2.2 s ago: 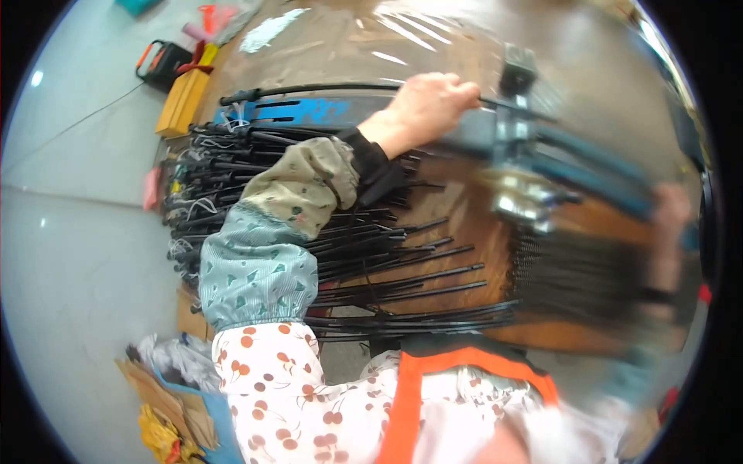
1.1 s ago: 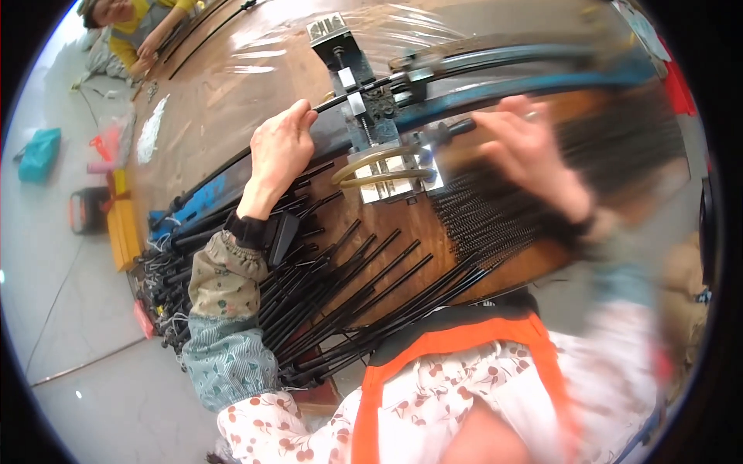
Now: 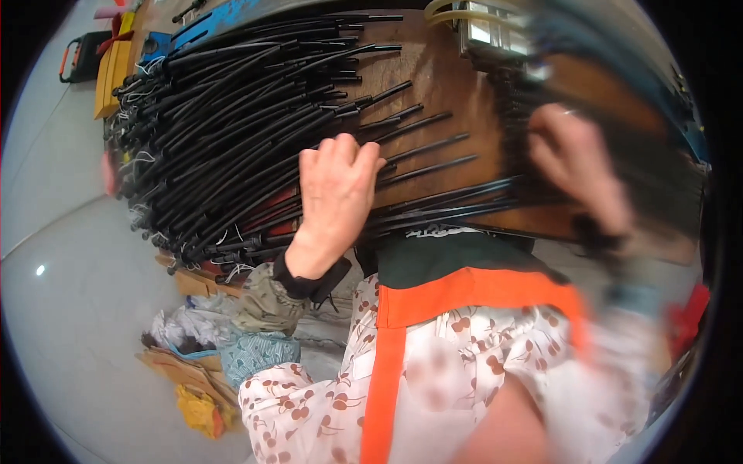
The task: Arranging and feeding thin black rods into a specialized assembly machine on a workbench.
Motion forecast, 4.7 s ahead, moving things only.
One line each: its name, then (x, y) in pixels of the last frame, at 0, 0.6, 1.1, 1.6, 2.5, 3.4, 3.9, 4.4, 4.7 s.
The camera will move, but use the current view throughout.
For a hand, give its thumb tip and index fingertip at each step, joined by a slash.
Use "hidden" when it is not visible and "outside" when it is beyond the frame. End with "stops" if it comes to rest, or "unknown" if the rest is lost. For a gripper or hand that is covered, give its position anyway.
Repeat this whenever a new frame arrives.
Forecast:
black rod with end fitting: (319, 186) (333, 182) (342, 186) (305, 176) (581, 13) (530, 27) (493, 121) (497, 147) (509, 97)
long coil spring: hidden hidden hidden hidden (668, 158) (645, 181) (594, 185) (602, 185) (627, 202)
left hand: (382, 162)/(373, 161) (436, 149)/(441, 145) (478, 162)/(475, 160) (492, 151)/(492, 145) (591, 41)/(603, 40) (543, 71)/(567, 77) (496, 168)/(537, 173) (496, 175)/(527, 178) (505, 110)/(544, 105)
right hand: (535, 136)/(540, 127) (520, 129)/(523, 129) (526, 147)/(513, 128) (554, 126)/(554, 118) (665, 138)/(676, 137) (649, 149)/(646, 140) (693, 157)/(693, 154) (694, 179)/(695, 185) (684, 166)/(689, 162)

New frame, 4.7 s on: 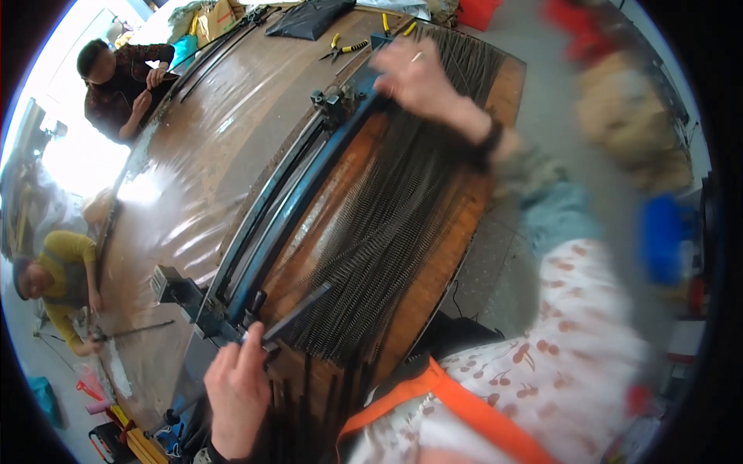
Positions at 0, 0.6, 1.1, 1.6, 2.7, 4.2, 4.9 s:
black rod with end fitting: (244, 357) (141, 330) (225, 288) (155, 296) (212, 331) (240, 277) hidden
long coil spring: (420, 186) (289, 175) (326, 147) (287, 105) hidden hidden hidden
black machine lever handle: (257, 303) (257, 303) (257, 303) (257, 303) (257, 303) (342, 181) hidden
left hand: (257, 356)/(259, 329) (156, 355)/(154, 316) (220, 327)/(215, 278) (156, 335)/(134, 306) (241, 269)/(236, 265) (240, 271)/(238, 278) (403, 344)/(399, 346)
right hand: (385, 84)/(381, 73) (275, 198)/(275, 197) (314, 191)/(288, 171) (280, 166)/(275, 169) (359, 68)/(355, 70) (352, 191)/(342, 185) (409, 190)/(401, 191)

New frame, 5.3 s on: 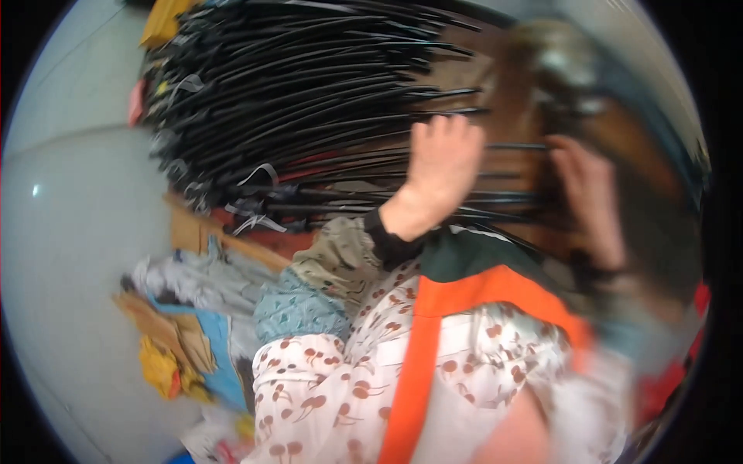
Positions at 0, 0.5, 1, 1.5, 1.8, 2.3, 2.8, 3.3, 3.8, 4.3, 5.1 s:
black rod with end fitting: (389, 157) (368, 166) (643, 129) (652, 86) (655, 113) hidden outside outside (509, 12) (535, 12) outside
long coil spring: hidden hidden (666, 203) (672, 205) (682, 226) hidden hidden (669, 122) hidden hidden hidden
black machine lever handle: hidden hidden (678, 198) (678, 198) (678, 198) (678, 198) (678, 198) (678, 198) (678, 198) (678, 198) (651, 173)
left hand: (469, 152)/(469, 143) (492, 180)/(505, 172) (630, 133)/(661, 142) (638, 94)/(667, 123) (640, 112)/(668, 132) unknown
right hand: (555, 159)/(547, 143) (584, 180)/(567, 149) (657, 214)/(675, 205) (660, 181)/(686, 173) (666, 208)/(689, 193) (673, 184)/(679, 174) (613, 64)/(613, 59) unknown

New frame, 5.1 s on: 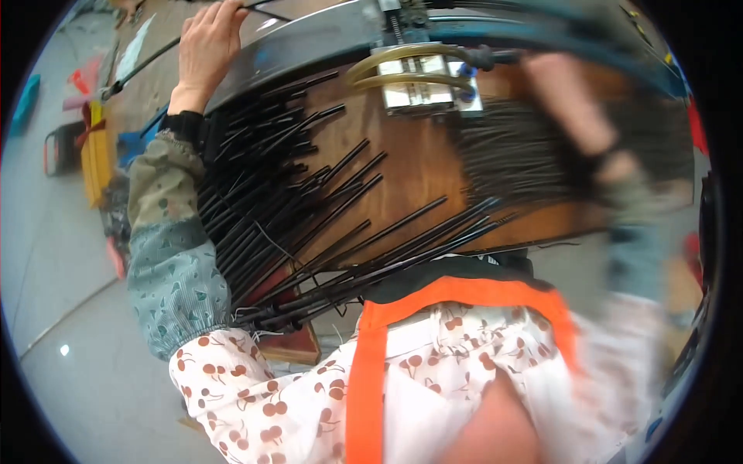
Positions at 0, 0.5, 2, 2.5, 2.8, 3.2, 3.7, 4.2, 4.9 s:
black rod with end fitting: hidden (258, 259) (410, 144) (369, 5) (373, 4) (340, 24) (107, 62) (130, 145) (250, 49)
long coil spring: hidden hidden (578, 122) (580, 77) (596, 87) (583, 78) outside outside hidden
left hand: (234, 20)/(234, 5) (273, 235)/(260, 237) (422, 141)/(445, 112) (384, 19)/outside outside (343, 37)/(381, 7) (110, 66)/(107, 38) (129, 147)/(122, 127) (345, 16)/(328, 18)
right hand: (523, 63)/(516, 54) (531, 139)/(526, 132) (495, 136)/(498, 107) (551, 63)/(565, 35) (546, 75)/(589, 21) (517, 66)/(535, 36) outside outside (618, 46)/(616, 40)

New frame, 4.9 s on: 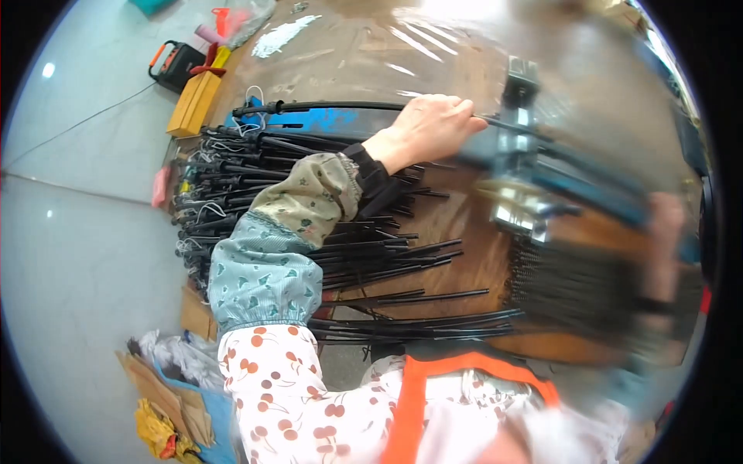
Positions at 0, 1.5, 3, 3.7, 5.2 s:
black rod with end fitting: (395, 107) (413, 75) hidden hidden hidden
black rod with end fitting: hidden hidden (552, 143) (532, 146) (392, 77)
left hand: (474, 121)/(461, 116) (441, 85)/(442, 77) (546, 150)/(581, 149) (523, 166)/(568, 170) (474, 94)/(470, 90)
right hand: (658, 201)/(658, 196) (550, 273)/(554, 262) (642, 261)/(644, 243) (614, 252)/(631, 222) (678, 201)/(677, 197)

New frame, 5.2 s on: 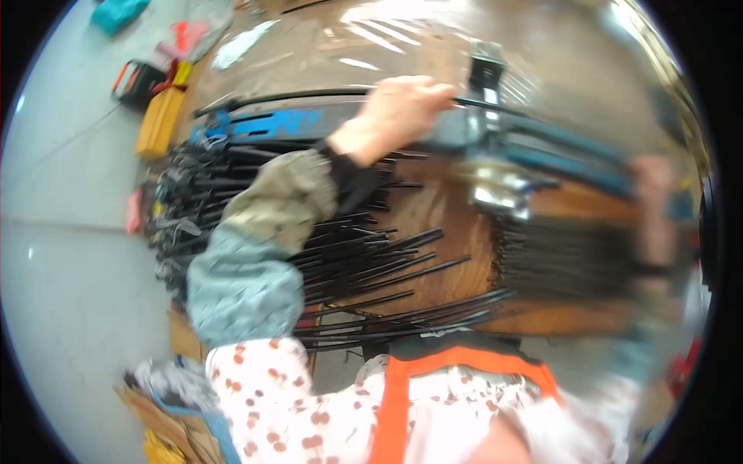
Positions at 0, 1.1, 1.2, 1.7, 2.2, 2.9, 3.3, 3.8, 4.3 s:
black rod with end fitting: (366, 92) (401, 97) (403, 102) (414, 83) hidden hidden hidden hidden hidden
black rod with end fitting: hidden hidden hidden hidden (402, 281) (512, 155) (510, 147) (324, 44) (303, 96)
long coil spring: hidden hidden hidden hidden hidden (609, 225) (616, 217) (612, 82) (594, 92)
left hand: (440, 101)/(436, 97) (445, 104)/(432, 105) (445, 105)/(431, 105) (442, 84)/(440, 80) (473, 276)/(482, 259) (509, 166)/(538, 159) (503, 145)/(541, 141) (328, 41)/(335, 11) (317, 88)/(320, 60)
right hand: (642, 171)/(641, 168) (576, 200)/(579, 184) (564, 203)/(568, 186) (548, 212)/(551, 198) (541, 263)/(536, 251) (594, 227)/(603, 213) (593, 198)/(611, 175) (534, 99)/(529, 91) (511, 99)/(514, 96)

